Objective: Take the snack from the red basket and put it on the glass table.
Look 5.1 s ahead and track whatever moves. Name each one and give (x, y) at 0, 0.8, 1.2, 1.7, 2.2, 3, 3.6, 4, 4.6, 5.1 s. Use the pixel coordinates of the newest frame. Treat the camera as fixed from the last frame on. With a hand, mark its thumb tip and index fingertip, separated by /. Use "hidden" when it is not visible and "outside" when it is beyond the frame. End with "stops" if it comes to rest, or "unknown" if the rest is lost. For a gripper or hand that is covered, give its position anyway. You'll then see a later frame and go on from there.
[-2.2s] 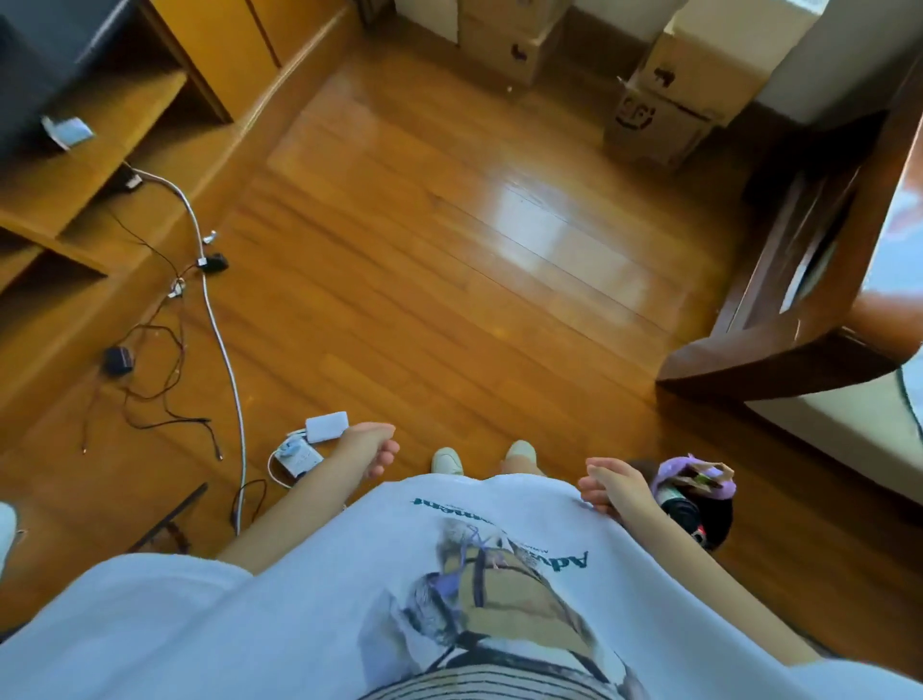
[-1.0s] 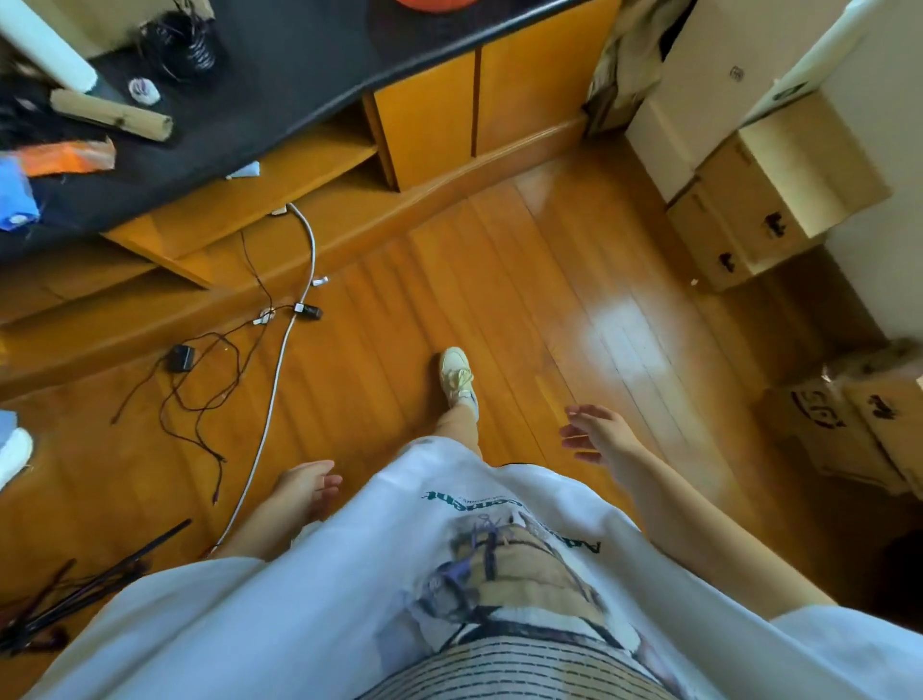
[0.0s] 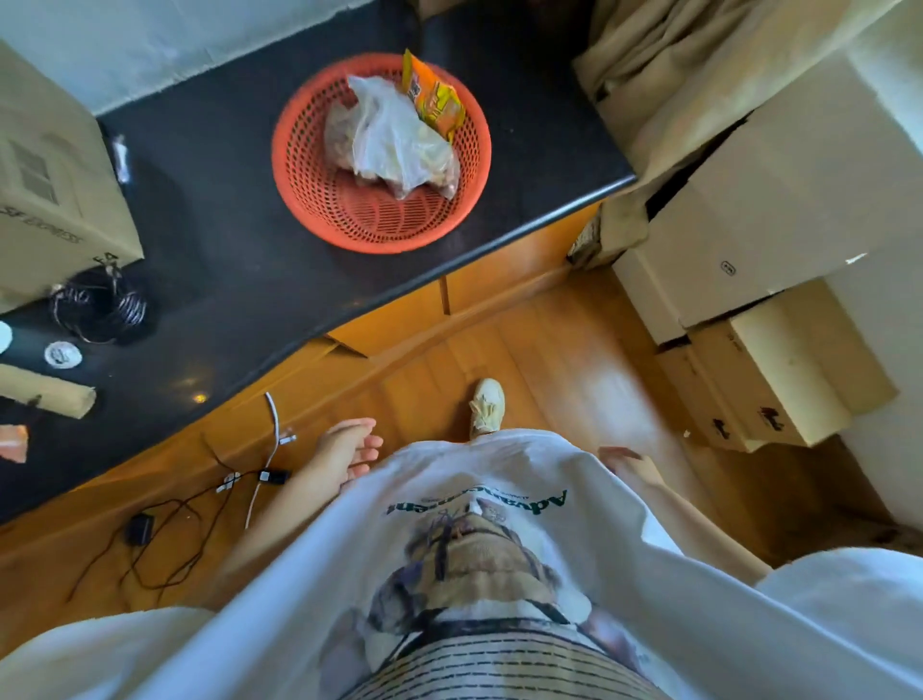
orange and yellow snack packet: (433, 98) (433, 98) (425, 90) (428, 94) (484, 81) (670, 508) outside outside outside outside
clear zip bag of nuts and seeds: (340, 134) (340, 134) (351, 132) (360, 145) (306, 88) (616, 346) outside outside outside outside
left hand: (367, 425)/(376, 421) (300, 186)/(307, 174) (332, 138)/(348, 98) (343, 151)/(358, 125) (338, 100)/(319, 90) (600, 403)/(637, 377) outside outside outside outside
right hand: (599, 458)/(594, 455) (479, 154)/(471, 150) (436, 107)/(446, 85) (427, 100)/(447, 87) (471, 88)/(484, 81) (661, 492)/(680, 497) outside outside outside outside

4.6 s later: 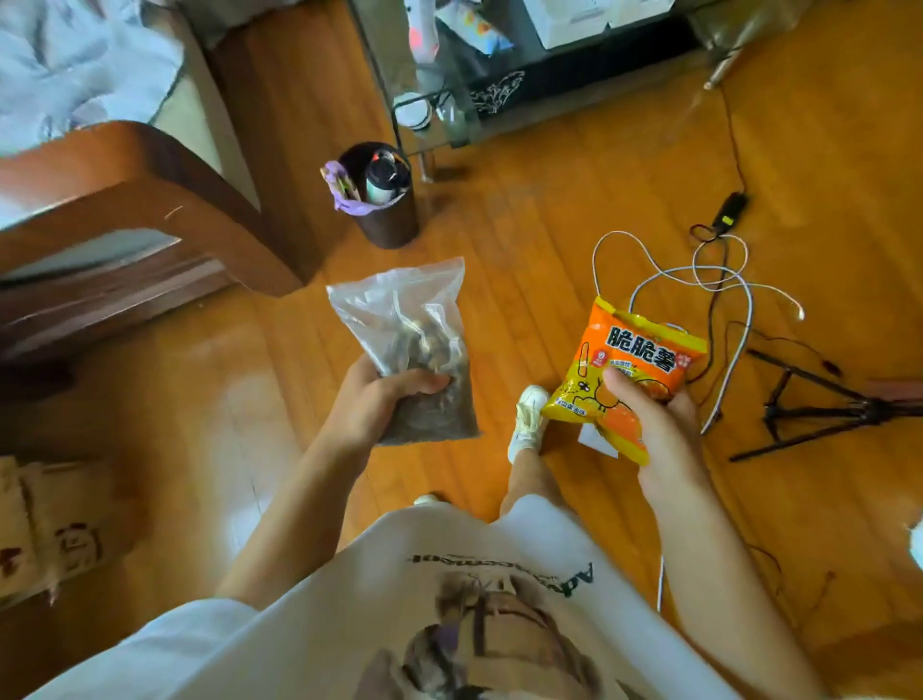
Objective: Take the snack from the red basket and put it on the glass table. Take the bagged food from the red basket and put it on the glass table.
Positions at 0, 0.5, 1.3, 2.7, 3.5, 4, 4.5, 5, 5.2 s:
orange and yellow snack packet: (627, 378) (781, 166) outside outside outside outside stops
clear zip bag of nuts and seeds: (411, 354) (601, 116) outside outside outside outside outside stops
left hand: (441, 386)/(443, 359) (625, 157)/(619, 134) outside outside outside outside outside (584, 8)/outside (628, 95)/(622, 84)
right hand: (603, 368)/(629, 351) (751, 165)/(775, 155) outside outside outside outside outside outside outside

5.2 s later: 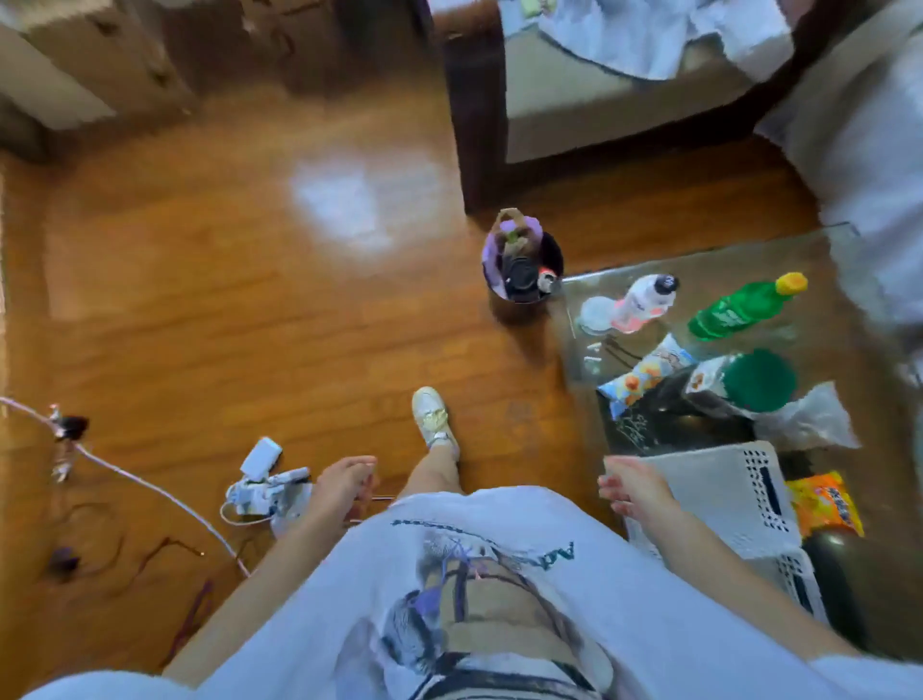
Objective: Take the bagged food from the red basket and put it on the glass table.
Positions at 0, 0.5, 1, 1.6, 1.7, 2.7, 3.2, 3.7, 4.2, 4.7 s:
left hand: (365, 470)/(375, 465) (238, 464)/(232, 466) (196, 277)/(205, 273) (113, 290)/(122, 292) (112, 303)/(126, 309) outside outside outside outside outside
right hand: (606, 466)/(601, 463) (402, 309)/(402, 313) (370, 225)/(379, 237) (189, 115)/(186, 120) (152, 112)/(147, 115) (6, 76)/(23, 86) outside outside outside outside

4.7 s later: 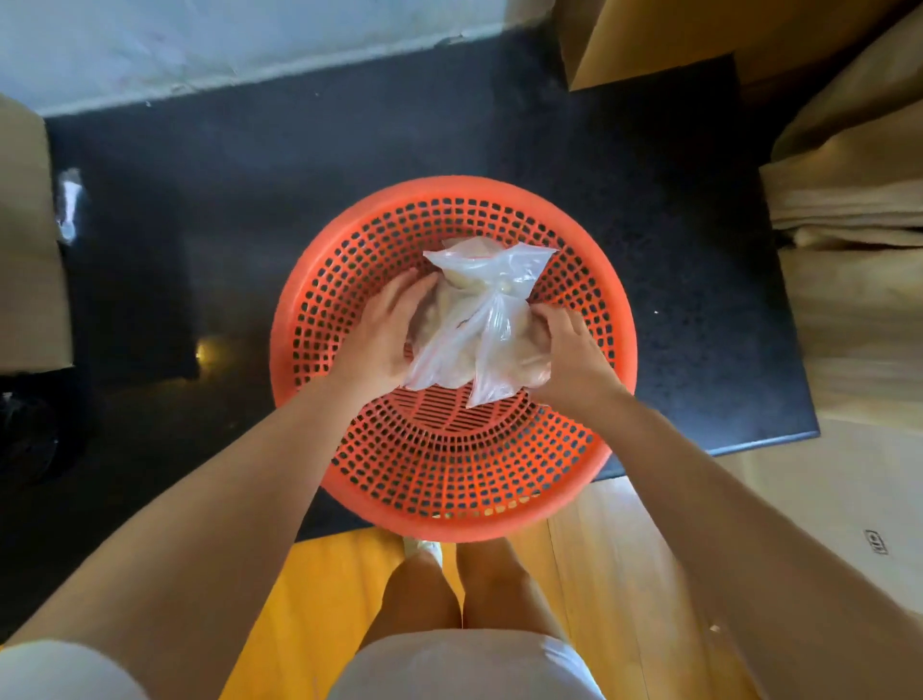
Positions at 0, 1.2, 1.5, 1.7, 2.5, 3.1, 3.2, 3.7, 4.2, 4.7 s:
clear zip bag of peanuts: (444, 332) (299, 513) outside outside hidden hidden hidden hidden hidden hidden
clear zip bag of peanuts: (508, 346) outside outside outside outside hidden hidden hidden hidden hidden
left hand: (435, 352)/(427, 274) (301, 517)/(337, 481) outside outside outside outside unknown
right hand: (524, 380)/(529, 311) (630, 687)/(616, 570) outside outside outside unknown

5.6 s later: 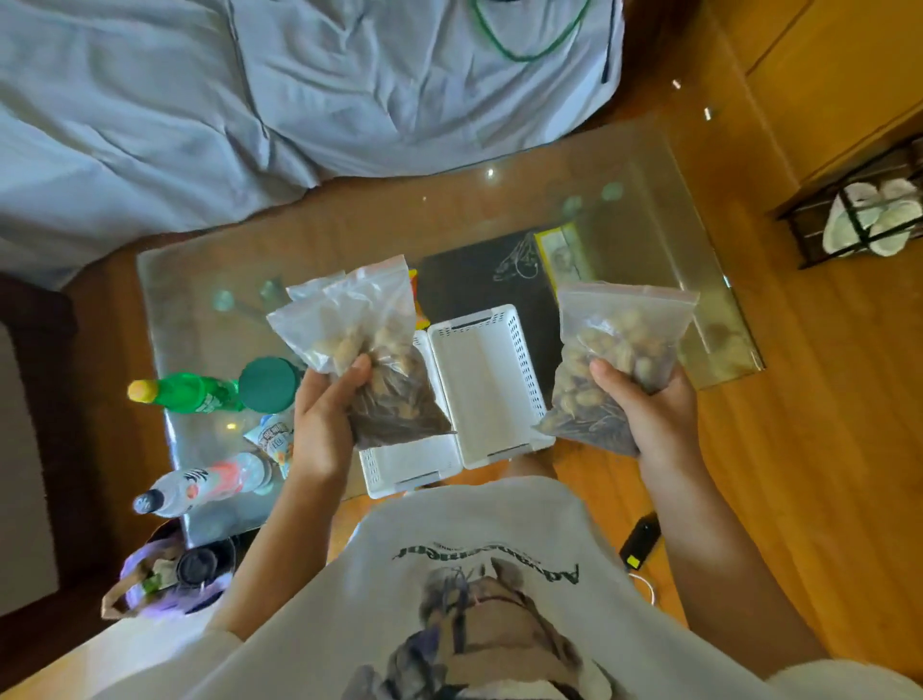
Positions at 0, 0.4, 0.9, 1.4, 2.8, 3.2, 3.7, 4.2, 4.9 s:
clear zip bag of peanuts: (366, 355) (453, 247) (471, 272) (466, 285) (455, 283) (455, 283) hidden hidden hidden
clear zip bag of peanuts: (617, 365) (582, 248) (544, 271) (533, 273) (523, 276) (523, 276) hidden hidden hidden
left hand: (368, 366)/(378, 353) (461, 247)/(459, 238) (476, 259)/(466, 265) (472, 272)/(460, 281) (378, 622)/(377, 619) outside outside outside outside
right hand: (589, 366)/(609, 338) (567, 236)/(578, 228) (529, 262)/(543, 256) (521, 269)/(533, 260) (430, 451)/(422, 456) (359, 557)/(358, 557) outside outside outside

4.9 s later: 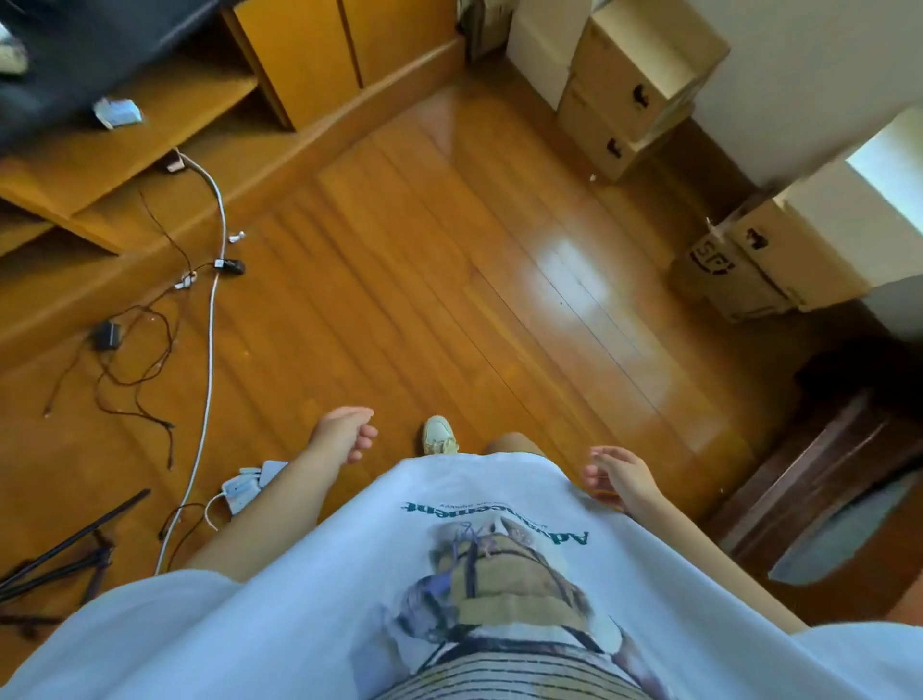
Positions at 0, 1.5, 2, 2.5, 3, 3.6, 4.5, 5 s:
left hand: (368, 412)/(372, 410) (262, 18)/(267, 24) outside outside outside outside outside outside
right hand: (592, 458)/(587, 456) outside outside outside outside outside outside outside

